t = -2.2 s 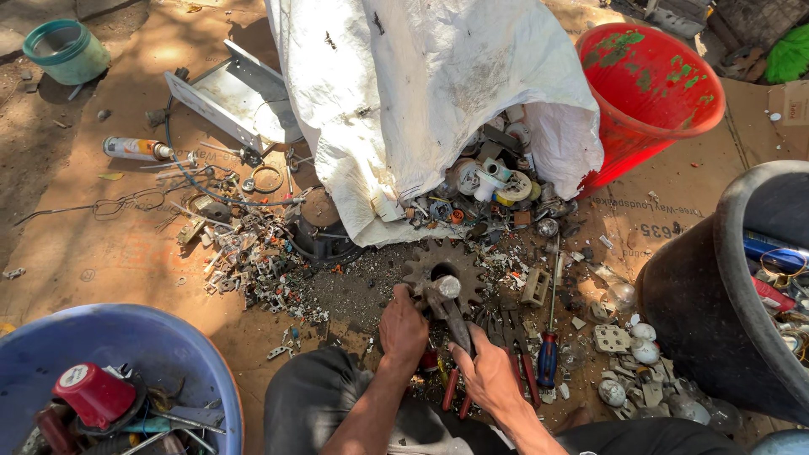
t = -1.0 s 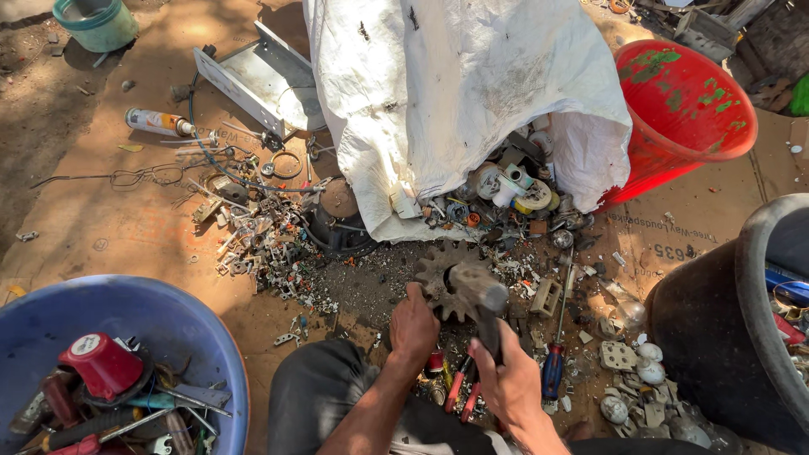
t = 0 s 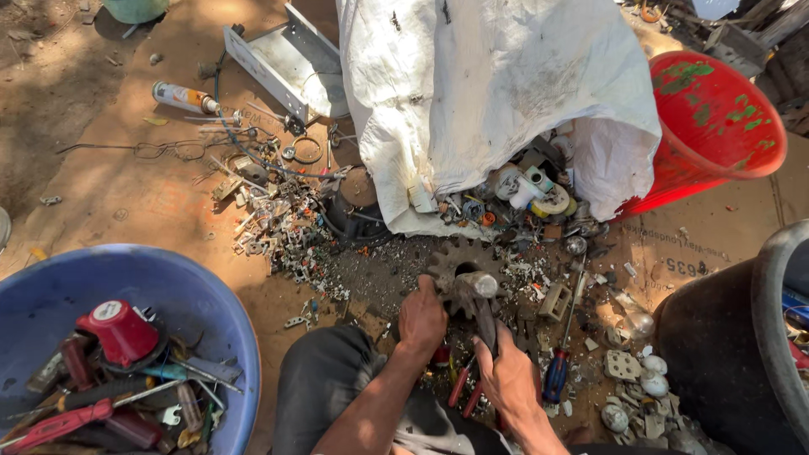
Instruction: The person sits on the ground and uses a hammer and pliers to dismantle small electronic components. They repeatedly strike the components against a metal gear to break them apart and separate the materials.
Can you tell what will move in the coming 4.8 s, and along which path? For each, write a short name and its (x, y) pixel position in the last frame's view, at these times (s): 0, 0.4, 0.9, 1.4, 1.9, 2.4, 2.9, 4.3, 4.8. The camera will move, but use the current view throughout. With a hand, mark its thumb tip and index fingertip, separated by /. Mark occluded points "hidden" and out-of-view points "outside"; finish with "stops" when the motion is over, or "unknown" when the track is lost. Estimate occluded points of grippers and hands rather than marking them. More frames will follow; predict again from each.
steel hammer with dark handle: (484, 318) (474, 321) (488, 320) (483, 320) (477, 323) (473, 319) (484, 321) (495, 340) (495, 340)
small dark metal component: (441, 294) (439, 296) (443, 295) (440, 304) (440, 306) (438, 304) (440, 305) (484, 373) (480, 383)
left hand: (435, 302)/(428, 291) (437, 310)/(429, 292) (437, 306)/(433, 282) (437, 305)/(434, 299) (440, 303)/(443, 303) (440, 303)/(445, 304) (439, 305)/(443, 306) (483, 369)/(486, 367) (475, 376)/(477, 375)
right hand: (481, 342)/(495, 324) (472, 341)/(484, 321) (480, 345)/(494, 326) (477, 346)/(490, 330) (472, 345)/(484, 323) (473, 344)/(482, 327) (476, 342)/(485, 330) (496, 370)/(489, 369) (494, 384)/(491, 376)

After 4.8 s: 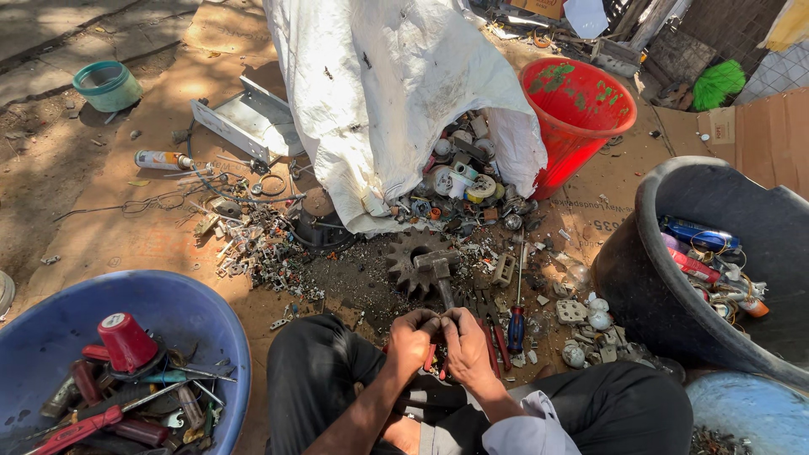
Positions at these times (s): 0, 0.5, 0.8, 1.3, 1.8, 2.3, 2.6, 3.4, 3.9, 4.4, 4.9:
steel hammer with dark handle: (444, 287) (448, 295) (447, 287) (433, 281) (430, 280) (443, 277) (443, 283) (448, 283) (458, 291) (458, 280) (458, 280)
small dark metal component: (439, 322) (408, 284) (406, 277) (407, 278) (404, 276) (406, 276) (406, 274) (407, 275) (399, 277) (411, 276) (410, 276)
left hand: (434, 319)/(437, 319) (404, 286)/(402, 282) (405, 279)/(404, 274) (407, 283)/(407, 281) (405, 278)/(407, 276) (407, 278)/(407, 277) (406, 278)/(407, 277) (407, 277)/(407, 277) (385, 276)/(386, 271) (412, 277)/(410, 269) (401, 269)/(405, 272)
right hand: (447, 317)/(445, 314) (455, 297)/(457, 298) (446, 298)/(444, 302) (433, 303)/(443, 284) (434, 302)/(444, 278) (441, 303)/(453, 284) (442, 304)/(454, 278) (444, 302)/(452, 292) (451, 302)/(459, 298) (429, 295)/(431, 284) (425, 280)/(425, 272)

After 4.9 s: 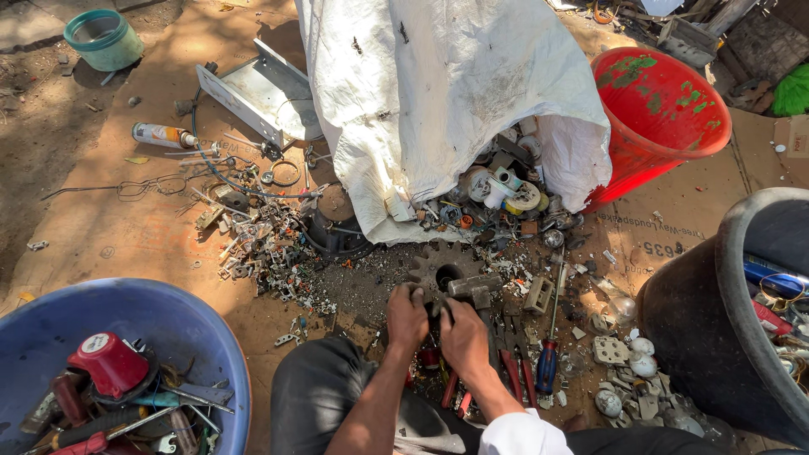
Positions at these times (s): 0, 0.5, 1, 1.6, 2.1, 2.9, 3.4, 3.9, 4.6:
steel hammer with dark handle: (485, 316) (485, 316) (482, 330) (480, 327) (481, 328) (486, 340) (486, 340) (486, 340) (475, 327)
small dark metal component: (427, 301) (425, 303) (428, 329) hidden hidden hidden hidden hidden hidden
red cylindrical socket housing: (430, 358) (430, 358) (430, 358) (430, 358) (443, 370) (470, 395) (492, 408) (446, 367) (434, 298)
left hand: (418, 290)/(421, 292) (406, 294)/(412, 291) (416, 305)/(427, 311) outside (440, 361)/(431, 352) (452, 376)/(463, 380) (493, 433)/(496, 393) (452, 386)/(442, 349) (436, 311)/(430, 284)
right hand: (445, 311)/(445, 301) (443, 299)/(445, 297) (483, 341)/(475, 335) (496, 387)/(486, 385) (488, 370)/(485, 362) (471, 415)/(477, 386) (497, 405)/(480, 382) outside/(441, 447) (471, 342)/(477, 343)

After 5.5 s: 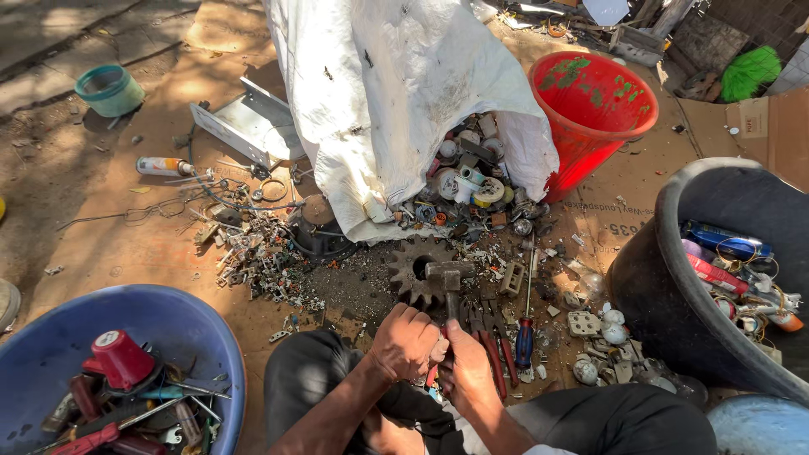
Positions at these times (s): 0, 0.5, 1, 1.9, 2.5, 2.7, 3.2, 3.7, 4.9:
steel hammer with dark handle: (453, 301) (453, 301) (450, 297) (421, 292) (460, 273) (458, 284) (445, 308) (443, 304) (429, 288)
red cylindrical socket housing: (441, 336) (434, 314) (401, 281) (394, 279) (397, 272) (395, 272) (404, 278) (395, 279) (394, 288)
left hand: (439, 346)/(429, 336) (435, 328)/(429, 305) (408, 292)/(392, 259) (401, 291)/(377, 250) (399, 286)/(377, 249) (396, 281)/(387, 255) (396, 267)/(401, 265) (409, 278)/(395, 274) (385, 290)/(378, 244)
right hand: (456, 321)/(444, 344) (448, 308)/(433, 299) (445, 313)/(451, 308) (429, 307)/(441, 292) (447, 298)/(460, 281) (454, 304)/(455, 303) (435, 319)/(438, 320) (440, 312)/(438, 317) (431, 313)/(440, 295)

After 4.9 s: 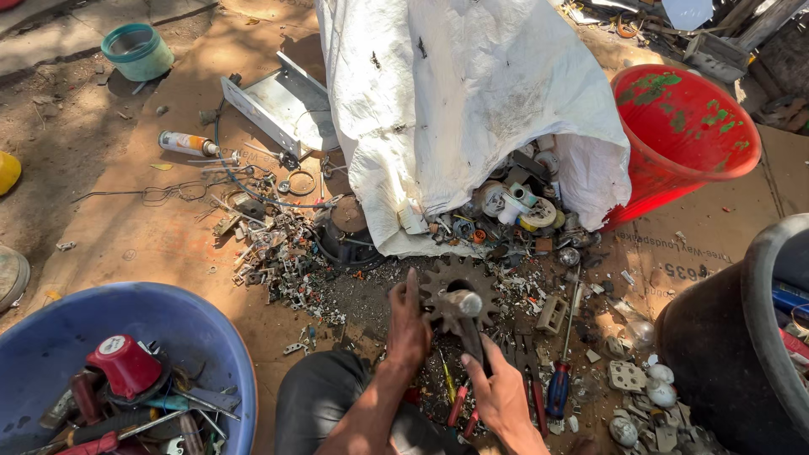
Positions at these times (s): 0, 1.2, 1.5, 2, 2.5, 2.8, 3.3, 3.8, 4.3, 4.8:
steel hammer with dark handle: (470, 332) (480, 364) (480, 364) (480, 364) (480, 364) (480, 364) (488, 362) (502, 348) (490, 336) (503, 318)
red cylindrical socket housing: (426, 316) (460, 366) (468, 376) (483, 385) (498, 392) hidden hidden hidden hidden hidden
small brass socket insert: hidden hidden (451, 404) (387, 333) (387, 328) (433, 349) (443, 331) (453, 314) (447, 307) (447, 303)
left hand: (415, 318)/(415, 268) (452, 354)/(457, 353) (440, 338)/(458, 354) (395, 299)/(400, 300) (395, 292)/(405, 297) (434, 321)/(442, 312) (441, 327)/(439, 310) (441, 320)/(436, 284) (445, 319)/(429, 276) (444, 317)/(430, 276)
right hand: (468, 359)/(478, 336) (465, 382)/(470, 356) (464, 394)/(470, 360) (410, 392)/(413, 378) (505, 378)/(496, 384) (485, 432)/(484, 434) (489, 360)/(504, 360) (488, 351)/(489, 353) (482, 353)/(495, 332) (498, 338)/(508, 320)

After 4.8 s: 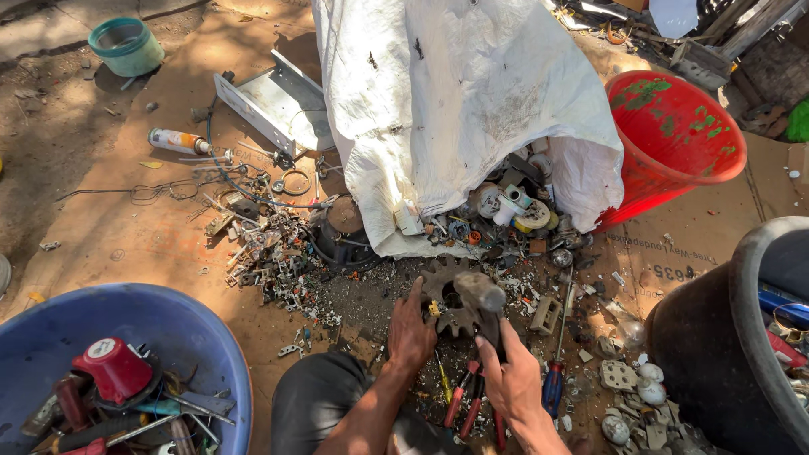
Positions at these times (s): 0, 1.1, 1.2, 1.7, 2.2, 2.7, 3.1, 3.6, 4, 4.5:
steel hammer with dark handle: (488, 322) (517, 332) (552, 360) (487, 341) (458, 341) (617, 407) (478, 323) (491, 385) stops
left hand: (430, 323)/(415, 282) (431, 322)/(414, 281) (429, 321)/(415, 281) (431, 316)/(415, 280) (393, 304)/(384, 294) (404, 301)/(397, 293) (416, 296)/(412, 292) (414, 299)/(401, 284) (407, 297)/(393, 288) (413, 294)/(403, 286)
right hand: (483, 342)/(492, 324) (495, 343)/(509, 320) (504, 354)/(511, 335) (481, 354)/(484, 340) (457, 358)/(469, 340) (569, 406)/(551, 371) (475, 338)/(482, 334) (478, 394)/(490, 394) (448, 303)/(443, 305) (458, 310)/(454, 301)

